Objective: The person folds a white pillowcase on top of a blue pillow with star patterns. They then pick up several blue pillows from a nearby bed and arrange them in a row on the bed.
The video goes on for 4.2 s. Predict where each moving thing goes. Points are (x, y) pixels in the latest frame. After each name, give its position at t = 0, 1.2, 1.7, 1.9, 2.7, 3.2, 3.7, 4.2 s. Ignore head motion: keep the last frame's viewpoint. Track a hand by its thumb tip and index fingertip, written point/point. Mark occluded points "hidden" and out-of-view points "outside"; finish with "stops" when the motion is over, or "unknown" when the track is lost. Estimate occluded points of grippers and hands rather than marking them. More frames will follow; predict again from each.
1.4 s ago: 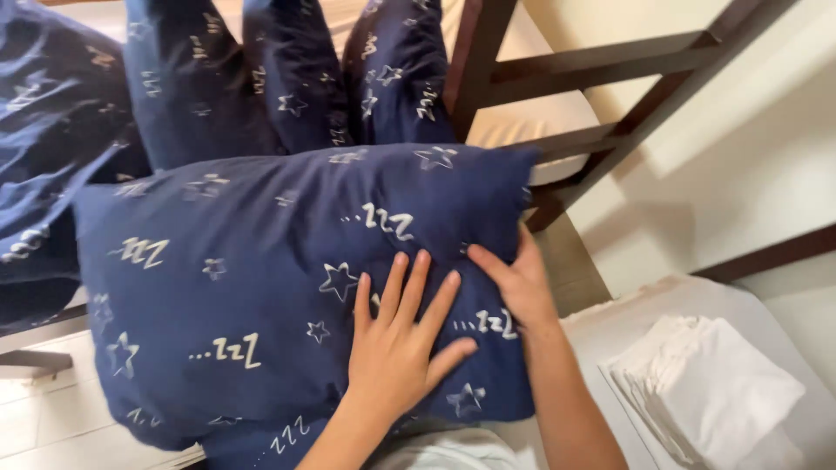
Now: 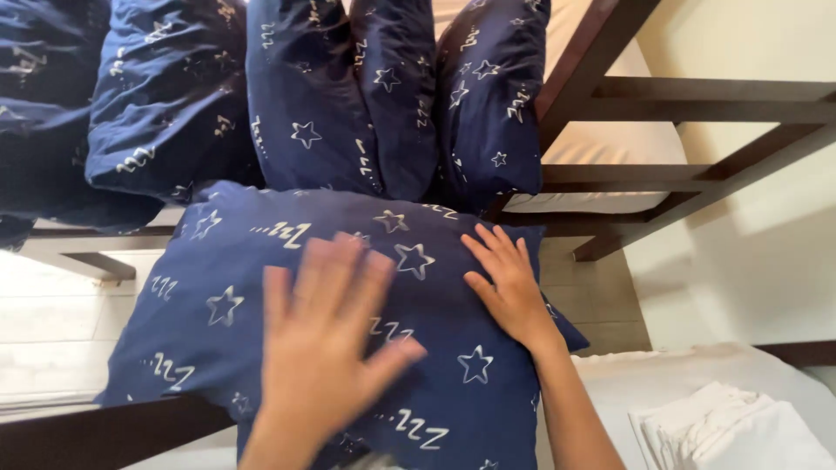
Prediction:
navy pillow with white stars and Zzz print: (333, 326) (400, 227) (425, 239) (385, 260) (365, 280) (369, 286) (367, 287) (357, 231)
left hand: (423, 354)/(390, 268) (173, 249)/(130, 239) (183, 228)/(187, 195) (84, 177)/outside (438, 299)/(402, 228) (341, 354)/(286, 319) unknown
right hand: (468, 278)/(466, 240) (631, 296)/(655, 305) (692, 258)/(690, 239) (717, 257)/(702, 243) (480, 285)/(493, 230) (457, 251)/(462, 214) (464, 210)/(462, 209) (522, 223)/(498, 227)

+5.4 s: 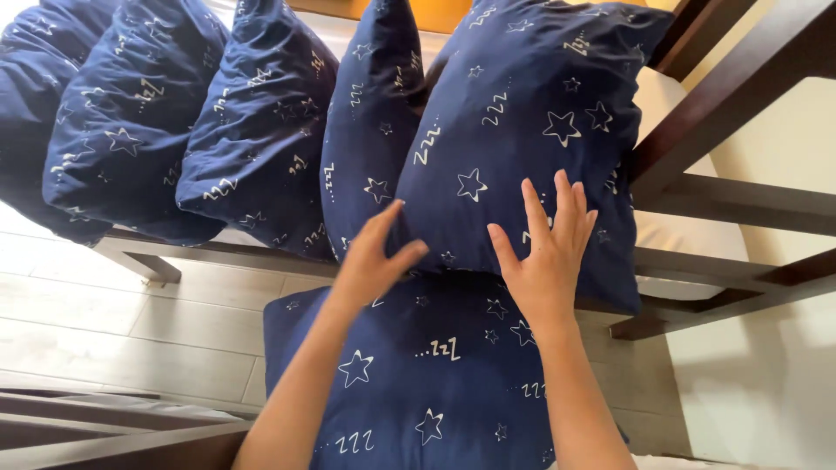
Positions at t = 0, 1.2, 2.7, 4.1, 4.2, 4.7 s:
navy pillow with white stars and Zzz print: (522, 144) (516, 153) (517, 155) (513, 164) (518, 169) (511, 203)
left hand: (414, 242)/(387, 195) (416, 265)/(407, 222) (453, 252)/(450, 243) (521, 330)/(523, 288) (548, 370)/(539, 295) (514, 289)/(526, 245)
right hand: (491, 226)/(525, 182) (560, 288)/(582, 262) (579, 320)/(589, 313) (568, 227)/(563, 208) (577, 234)/(571, 210) (601, 265)/(554, 227)

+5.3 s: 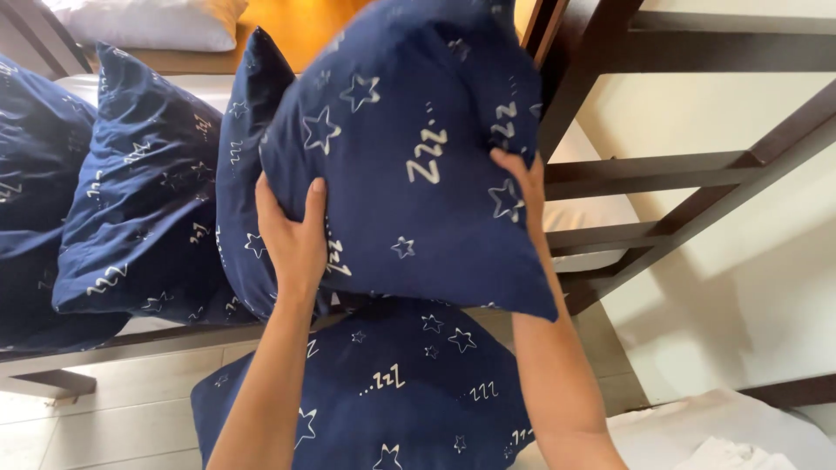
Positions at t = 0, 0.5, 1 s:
navy pillow with white stars and Zzz print: (411, 157) (407, 173) (407, 184)
left hand: (322, 182)/(278, 163) (338, 249)/(289, 231) (321, 299)/(289, 293)
right hand: (497, 152)/(495, 139) (514, 244)/(502, 231) (499, 291)/(515, 262)

